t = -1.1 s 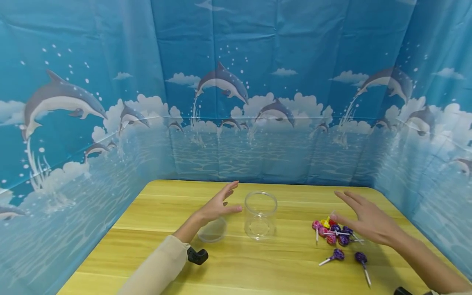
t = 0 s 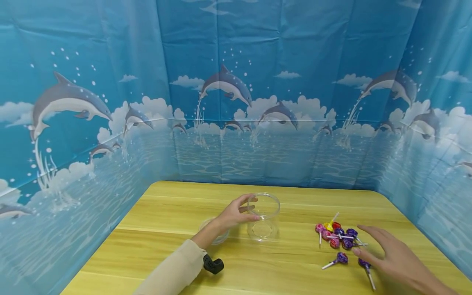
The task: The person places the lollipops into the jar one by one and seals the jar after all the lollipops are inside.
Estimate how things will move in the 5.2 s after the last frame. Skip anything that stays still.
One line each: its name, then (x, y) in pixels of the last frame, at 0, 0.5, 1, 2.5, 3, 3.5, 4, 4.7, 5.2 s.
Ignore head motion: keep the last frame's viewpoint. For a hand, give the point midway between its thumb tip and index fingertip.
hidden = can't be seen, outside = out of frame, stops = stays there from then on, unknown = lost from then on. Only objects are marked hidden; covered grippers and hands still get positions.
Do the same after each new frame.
purple lollipop: (365, 265) (365, 264) (360, 265) (361, 261) (359, 251) (350, 239) (336, 221) (304, 202) (279, 196)
right hand: (363, 236) (367, 262) (368, 268) (357, 263) (364, 248) (360, 236) (348, 220) (318, 200) (294, 194)

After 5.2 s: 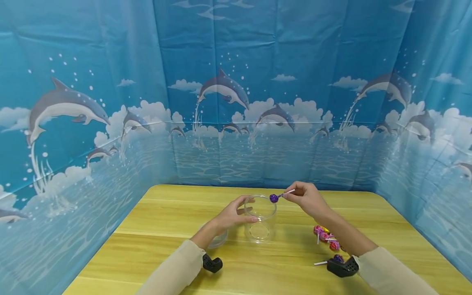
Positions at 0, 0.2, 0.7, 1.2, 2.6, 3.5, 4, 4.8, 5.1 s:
purple lollipop: (276, 197) (269, 199) (258, 200) (259, 227) stops
right hand: (291, 195) (283, 196) (270, 197) (267, 195) (296, 199) (328, 211) (344, 219) (345, 225) (347, 223)

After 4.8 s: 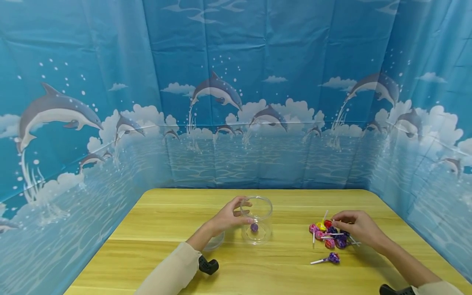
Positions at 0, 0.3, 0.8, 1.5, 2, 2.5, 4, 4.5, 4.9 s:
purple lollipop: (332, 231) (333, 231) (331, 228) (315, 215) (300, 208) (288, 205) (255, 203) (251, 208) (251, 212)
right hand: (338, 223) (340, 221) (342, 216) (330, 205) (316, 198) (305, 194) (268, 192) (260, 197) (258, 200)

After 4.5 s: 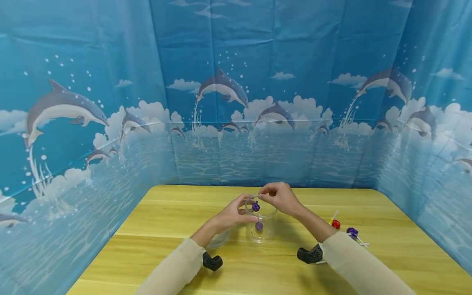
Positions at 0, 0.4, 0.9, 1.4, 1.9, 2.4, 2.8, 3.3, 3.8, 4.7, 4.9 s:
purple lollipop: (256, 206) (257, 211) (261, 219) stops
purple lollipop: (338, 259) (338, 259) (338, 259) (338, 259) (338, 259) (338, 259) (338, 259) (338, 259) hidden hidden (327, 246)
right hand: (266, 196) (263, 199) (265, 196) (272, 194) (284, 196) (300, 202) (309, 213) (318, 236) (324, 258) (324, 256) (329, 247)

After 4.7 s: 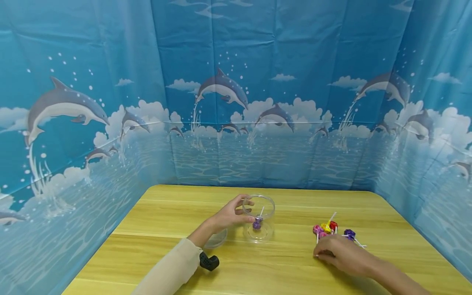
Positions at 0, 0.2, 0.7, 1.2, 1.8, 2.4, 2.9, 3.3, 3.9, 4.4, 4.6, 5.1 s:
purple lollipop: hidden (325, 247) (323, 244) (317, 230) (307, 219) (293, 208) (281, 197) (266, 196) (252, 209) (251, 215) stops
right hand: (322, 258) (326, 249) (332, 234) (333, 223) (325, 210) (312, 200) (300, 190) (285, 188) (264, 199) (259, 201) (258, 202) (265, 201)

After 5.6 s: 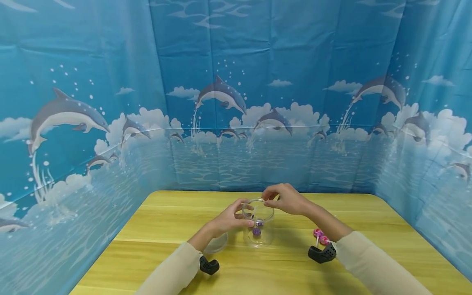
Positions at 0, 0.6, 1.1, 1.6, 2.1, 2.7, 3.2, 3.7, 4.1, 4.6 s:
purple lollipop: (345, 242) (345, 242) (345, 242) (345, 242) hidden hidden (344, 241) (337, 234) (330, 227) (320, 223)
right hand: (270, 202) (286, 202) (301, 206) (320, 217) (330, 238) (334, 243) (339, 232) (345, 222) (343, 215) (335, 209)

